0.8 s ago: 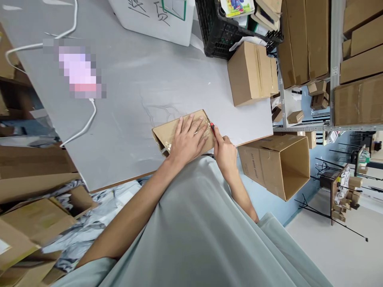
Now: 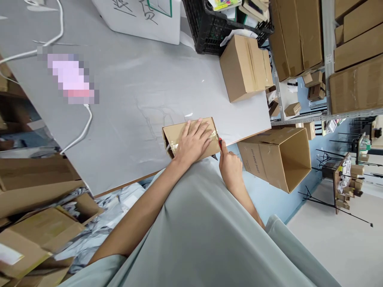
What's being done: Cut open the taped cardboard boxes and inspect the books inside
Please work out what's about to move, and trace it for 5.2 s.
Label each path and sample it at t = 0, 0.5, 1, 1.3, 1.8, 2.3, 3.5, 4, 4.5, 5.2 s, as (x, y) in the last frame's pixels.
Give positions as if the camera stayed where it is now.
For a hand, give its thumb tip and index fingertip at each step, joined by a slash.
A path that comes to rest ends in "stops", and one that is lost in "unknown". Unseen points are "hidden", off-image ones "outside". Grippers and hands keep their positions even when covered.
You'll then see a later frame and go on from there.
small taped cardboard box: (191, 140) (191, 137) (195, 134) (190, 130) (185, 129) (183, 133) (182, 137) (181, 144) (179, 137) (183, 138)
red and black utility knife: (220, 143) (241, 152) (230, 145) (220, 140) (214, 129) (169, 140) (216, 127) (216, 140) stops
left hand: (211, 139)/(217, 132) (221, 149)/(216, 128) (208, 152)/(199, 107) (169, 154)/(159, 130) (162, 148)/(152, 135) (163, 152)/(150, 146) (164, 155)/(155, 155) (158, 163)/(159, 160) (162, 159)/(164, 159) (153, 167)/(162, 160)
right hand: (225, 154)/(223, 140) (236, 157)/(241, 148) (230, 139)/(228, 139) (220, 138)/(220, 137) (217, 128)/(215, 129) (191, 139)/(189, 134) (206, 130)/(210, 129) (207, 149)/(203, 124) (207, 131)/(198, 122) (208, 109)/(212, 102)

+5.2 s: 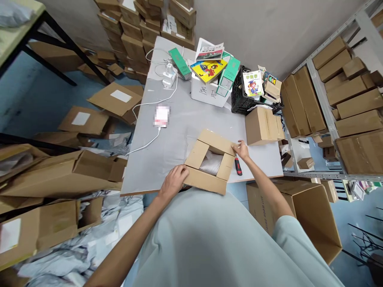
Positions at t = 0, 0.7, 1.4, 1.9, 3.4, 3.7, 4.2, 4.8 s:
small taped cardboard box: (209, 162) (213, 165) (208, 155) (208, 154) (201, 150) stops
white foam wrap: (211, 163) (211, 163) (211, 163) (225, 151) (238, 154) (261, 152) (302, 139) (295, 137)
black 365 book: hidden hidden hidden hidden (217, 150) (238, 147) (278, 131) (280, 145)
left hand: (179, 180)/(188, 176) (207, 178)/(204, 167) (197, 166)/(190, 150) (213, 151)/(215, 141) (217, 154)/(216, 141) (236, 155)/(229, 139) (282, 145)/(265, 125) (275, 122)/(266, 123)
right hand: (232, 145)/(236, 142) (235, 164)/(239, 154) (236, 158)/(233, 155) (223, 158)/(228, 157) (240, 166)/(240, 164) (262, 166)/(260, 165) (297, 148)/(291, 146) (294, 148)/(287, 147)

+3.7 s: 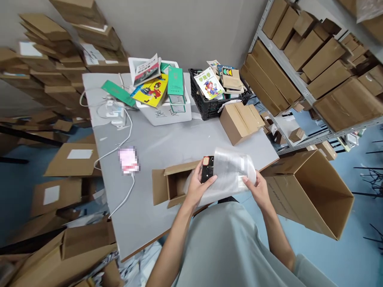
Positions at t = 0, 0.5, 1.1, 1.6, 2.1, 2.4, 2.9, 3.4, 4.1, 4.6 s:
small taped cardboard box: (180, 183) (180, 183) (180, 183) (180, 183) (180, 183) (192, 175) (190, 178) (161, 165) stops
white foam wrap: (232, 173) (272, 135) (267, 130) (250, 121) (244, 124) (244, 124) (244, 124) (244, 124) (245, 121) (242, 129)
black 365 book: (211, 169) (248, 131) (254, 146) (242, 139) (234, 134) (236, 130) (236, 130) (236, 130) (238, 128) (237, 142)
left hand: (215, 175)/(204, 158) (253, 152)/(232, 131) (242, 120)/(235, 124) (242, 135)/(247, 133) (235, 143)/(234, 136) (169, 177)/(156, 173) (159, 196)/(163, 194) (127, 185)/(125, 180) (214, 165)/(214, 161) (220, 158)/(216, 152)
right hand: (244, 177)/(243, 173) (274, 139)/(269, 136) (273, 138)/(266, 139) (253, 126)/(251, 125) (254, 130)/(256, 127) (237, 150)/(237, 146) (212, 164)/(216, 168) (189, 147)/(188, 146) (246, 131)/(245, 135) (248, 137)/(245, 137)

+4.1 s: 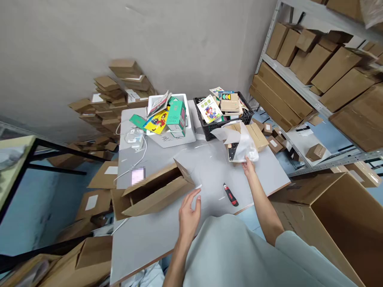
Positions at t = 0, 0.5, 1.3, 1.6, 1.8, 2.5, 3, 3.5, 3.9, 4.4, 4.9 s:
white foam wrap: (242, 143) (233, 155) (191, 185) (216, 165) (217, 161) (205, 180) (186, 205) (178, 207) (176, 215) (151, 216) (105, 221)
black 365 book: (234, 151) (224, 171) (212, 216) (204, 205) (205, 203) (200, 207) stops
left hand: (198, 197)/(201, 191) (203, 190)/(202, 182) (202, 206)/(205, 204) (200, 204)/(202, 203) (207, 201)/(203, 202) (203, 192)/(208, 187) (194, 196)/(184, 180) (186, 202)/(188, 199) (185, 211)/(182, 203) (167, 216)/(168, 219) (126, 217)/(115, 204)
right hand: (245, 153)/(245, 157) (242, 162)/(242, 161) (216, 181)/(215, 186) (236, 165)/(234, 166) (236, 163)/(234, 163) (210, 185)/(212, 183) (197, 206)/(196, 193) (192, 202)/(195, 187) (187, 203)/(191, 201) (165, 222)/(177, 189) (141, 212)/(141, 211)

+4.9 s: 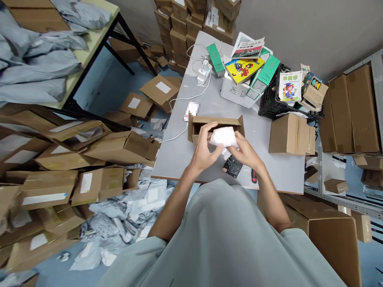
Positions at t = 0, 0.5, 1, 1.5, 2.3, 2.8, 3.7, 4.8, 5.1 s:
small taped cardboard box: (217, 130) (217, 130) (214, 133) (215, 134) (211, 142) (205, 141) (171, 155) stops
white foam wrap: (223, 138) (215, 131) (215, 132) (218, 137) (217, 145) (214, 145) hidden hidden hidden
black 365 book: (233, 166) (233, 166) (233, 166) (233, 166) (233, 166) (233, 166) (235, 162) (241, 165) (242, 172)
left hand: (222, 143)/(219, 127) (209, 133)/(209, 130) (209, 135)/(204, 137) (211, 137)/(207, 139) (218, 150)/(211, 148) (207, 158)/(207, 155) unknown
right hand: (227, 145)/(224, 144) (221, 130)/(220, 128) (226, 133)/(228, 134) (232, 140)/(230, 134) (249, 155)/(245, 150) (252, 167)/(249, 163) (238, 167)/(240, 165) (249, 167)/(243, 171) (250, 171)/(247, 166)

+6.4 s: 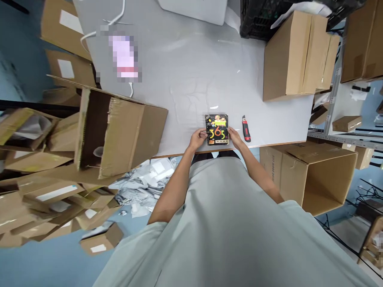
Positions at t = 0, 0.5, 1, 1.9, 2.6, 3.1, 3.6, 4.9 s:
black 365 book: (217, 129) (218, 130) (218, 130) (221, 130) (233, 130) (236, 133) (236, 135) (242, 138)
left hand: (206, 134)/(207, 130) (208, 135)/(208, 131) (209, 135)/(208, 131) (216, 131)/(213, 128) (226, 138)/(222, 133) (218, 143)/(219, 132) (218, 144)/(217, 128) (226, 149)/(221, 128)
right hand: (226, 127)/(223, 126) (229, 127)/(225, 127) (228, 127)/(224, 128) (229, 126)/(225, 129) (254, 130)/(245, 130) (267, 134)/(255, 130) (267, 137)/(255, 132) (267, 143)/(253, 141)

